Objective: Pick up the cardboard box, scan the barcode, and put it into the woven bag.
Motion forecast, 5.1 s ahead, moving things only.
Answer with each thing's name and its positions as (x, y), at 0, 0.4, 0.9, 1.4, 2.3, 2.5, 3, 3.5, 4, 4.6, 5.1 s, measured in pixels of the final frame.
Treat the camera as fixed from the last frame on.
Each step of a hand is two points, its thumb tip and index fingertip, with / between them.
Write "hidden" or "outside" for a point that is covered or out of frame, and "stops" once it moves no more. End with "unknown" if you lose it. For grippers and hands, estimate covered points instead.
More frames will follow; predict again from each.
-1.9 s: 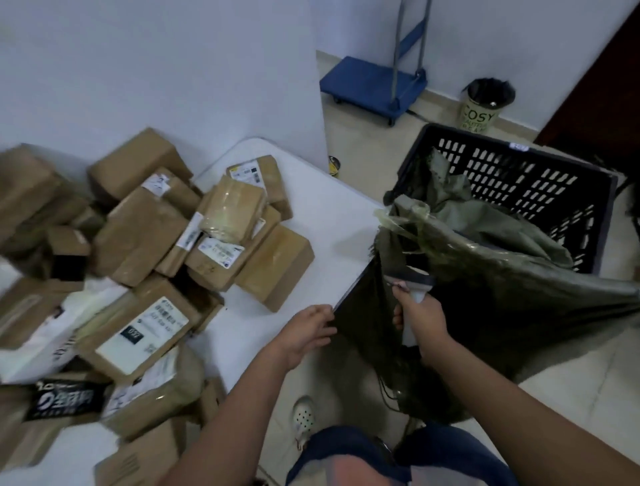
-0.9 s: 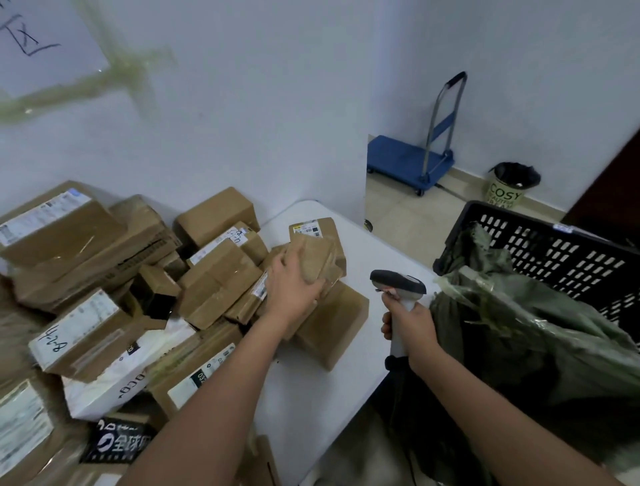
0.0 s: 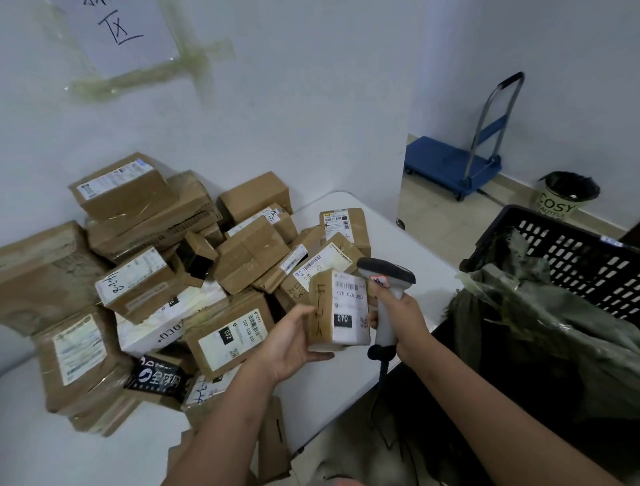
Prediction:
handheld barcode scanner: (387, 284) (389, 280) (388, 279) (391, 277) (515, 355) (571, 403) (599, 428) (574, 417) (560, 407) (426, 309) (370, 284)
small taped cardboard box labelled 070: (338, 310) (343, 311) (333, 300) (332, 297) (417, 346) (464, 388) (526, 414) (424, 385) hidden hidden hidden
green woven bag: (540, 371) (540, 371) (540, 371) (540, 371) (540, 371) (540, 371) (540, 371) (545, 392) (558, 398) (541, 384) (541, 384)
left hand: (318, 309)/(331, 307) (346, 326)/(320, 284) (336, 309)/(317, 282) (335, 307)/(317, 279) (414, 336)/(410, 337) (461, 367)/(465, 381) (526, 398)/(524, 409) (429, 377)/(417, 385) (461, 369)/(453, 376) (371, 301)/(373, 298) (277, 285)/(268, 265)
right hand: (370, 282)/(368, 297) (373, 280)/(372, 294) (372, 288)/(377, 297) (373, 284)/(383, 296) (497, 349)/(493, 365) (554, 393)/(545, 410) (582, 415)/(577, 429) (558, 408)/(556, 422) (544, 400)/(543, 412) (411, 311)/(411, 319) (356, 285)/(357, 295)

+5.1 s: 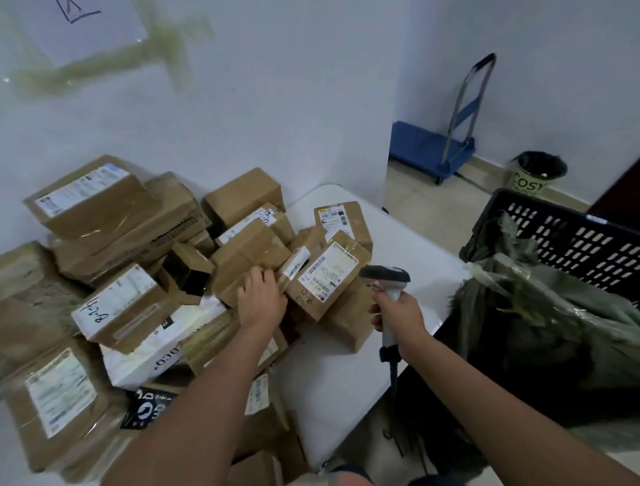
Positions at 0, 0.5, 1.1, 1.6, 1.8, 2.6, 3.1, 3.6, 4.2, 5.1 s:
handheld barcode scanner: (387, 286) (378, 283) (362, 263) (364, 262) (365, 262) (487, 319) (613, 416) outside (584, 376) (407, 270)
flat cardboard box with small label: (297, 261) (283, 245) (301, 273) (305, 274) (306, 273) (381, 321) (504, 416) (564, 395) hidden hidden
left hand: (282, 293)/(270, 273) (259, 264)/(255, 259) (267, 263)/(262, 254) (270, 261)/(267, 252) (272, 260)/(267, 252) (352, 297)/(349, 290) (482, 396)/(472, 392) (551, 383)/(541, 388) (486, 375)/(480, 376) (335, 309)/(304, 259)
right hand: (372, 288)/(374, 299) (364, 285)/(366, 295) (344, 270)/(356, 283) (346, 270)/(359, 285) (347, 270)/(361, 284) (467, 316)/(466, 332) (592, 404)/(586, 419) (629, 407)/(630, 422) (564, 371)/(562, 382) (393, 275)/(394, 284)

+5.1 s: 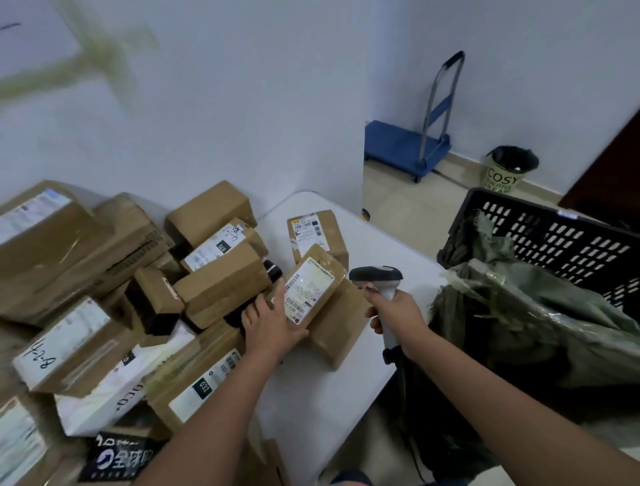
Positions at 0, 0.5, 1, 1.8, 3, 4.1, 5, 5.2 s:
handheld barcode scanner: (380, 285) (367, 284) (371, 278) (391, 284) (629, 371) (632, 423) (580, 414) (581, 417)
long cardboard box with large white label: (309, 287) (304, 286) (327, 291) (339, 299) (517, 370) (550, 410) (543, 433) (543, 433)
green woven bag: (535, 361) (535, 361) (535, 361) (535, 361) (535, 361) (535, 361) (528, 376) (537, 374)
left hand: (310, 328)/(275, 278) (298, 323)/(266, 273) (318, 325)/(276, 271) (324, 330)/(288, 270) (492, 384)/(449, 321) (524, 406)/(523, 412) (458, 398)/(446, 407) (441, 419)/(432, 418)
right hand: (366, 291)/(368, 300) (351, 289)/(356, 302) (353, 288)/(361, 301) (371, 297)/(382, 312) (600, 357)/(590, 377) (609, 417)/(607, 435) (563, 414)/(562, 426) (564, 418)/(564, 434)

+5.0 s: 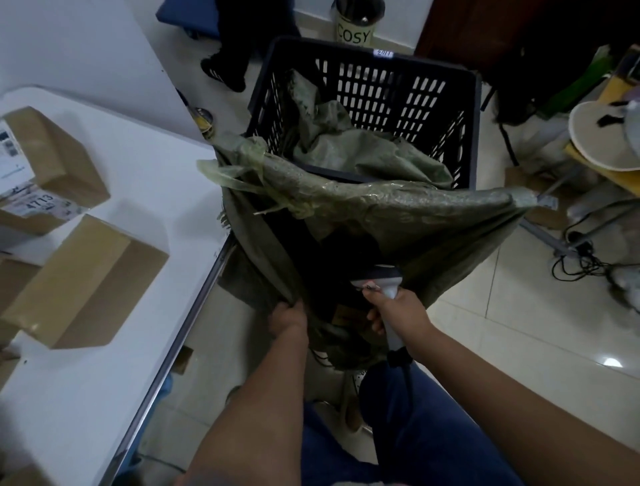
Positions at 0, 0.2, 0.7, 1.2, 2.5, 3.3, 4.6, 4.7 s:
handheld barcode scanner: (383, 285) (379, 290) (322, 298) (254, 303) outside outside outside outside
green woven bag: (355, 256) (351, 255) (332, 287) (346, 285) (350, 255) stops
left hand: (299, 301)/(296, 311) (275, 332)/(273, 332) (189, 365)/(190, 375) (178, 365)/(190, 367) outside outside outside outside
right hand: (367, 291)/(369, 302) (364, 297)/(365, 313) (302, 304)/(305, 326) (233, 314)/(240, 331) outside outside outside outside

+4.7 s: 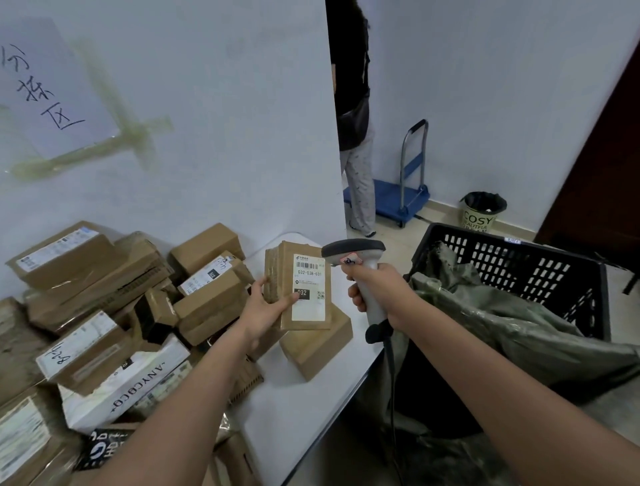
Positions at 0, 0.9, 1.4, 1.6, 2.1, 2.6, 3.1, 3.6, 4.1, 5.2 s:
handheld barcode scanner: (361, 261) (372, 268) (502, 353) (536, 380) (538, 379) (419, 333) (264, 308) (228, 294) (236, 300) (296, 294)
cardboard box labelled 032: (299, 286) (305, 284) (414, 376) (452, 421) hidden hidden hidden hidden hidden hidden
narrow cardboard box with black tape: (155, 315) (155, 315) (155, 315) (155, 315) (155, 315) (155, 315) (155, 315) (149, 306) (148, 294) (248, 301)
left hand: (299, 296)/(269, 277) (302, 295)/(278, 277) (399, 353)/(401, 370) (438, 390)/(434, 417) (441, 386)/(439, 403) (373, 357)/(377, 364) (200, 333)/(205, 320) (168, 334)/(169, 296) (115, 292)/(102, 287) (219, 303)/(226, 304)
right hand: (343, 265)/(349, 277) (356, 273)/(359, 284) (484, 346)/(483, 361) (516, 372)/(517, 388) (520, 376)/(522, 392) (404, 334)/(407, 347) (252, 314)/(258, 324) (214, 301)/(221, 310) (221, 308)/(229, 318) (284, 305)/(295, 318)

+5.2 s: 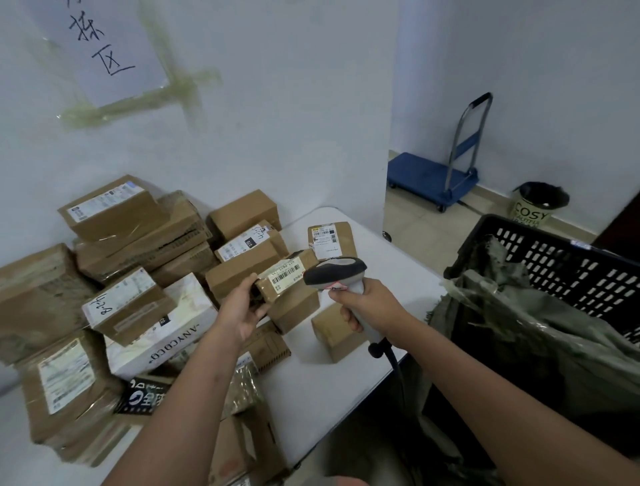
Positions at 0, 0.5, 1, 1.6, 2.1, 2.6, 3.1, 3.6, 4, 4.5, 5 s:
handheld barcode scanner: (343, 281) (332, 274) (336, 269) (398, 280) (566, 393) (607, 419) (576, 402) (379, 297) (255, 277) (232, 281) (248, 280)
narrow cardboard box with black tape: (285, 277) (284, 275) (288, 270) (324, 289) (472, 396) (519, 415) hidden hidden hidden hidden hidden
cardboard box marked 4-2-8: (128, 306) (128, 306) (128, 306) (128, 306) (128, 306) (128, 306) (128, 306) (128, 306) (128, 306) (147, 303) (172, 283)
left hand: (258, 276)/(265, 278) (261, 271)/(266, 278) (266, 266)/(270, 273) (298, 280)/(303, 284) (446, 372)/(450, 379) (491, 398)/(483, 400) (457, 396)/(452, 397) (338, 328)/(344, 326) (184, 304)/(189, 292) (133, 320)/(106, 286) (160, 310)/(117, 270)
right hand: (329, 290)/(339, 306) (319, 283)/(329, 296) (322, 276)/(330, 290) (380, 287)/(384, 297) (542, 386)/(539, 406) (583, 412)/(580, 431) (555, 396)/(553, 410) (363, 304)/(369, 314) (243, 286)/(250, 298) (217, 290)/(226, 298) (235, 288)/(241, 296)

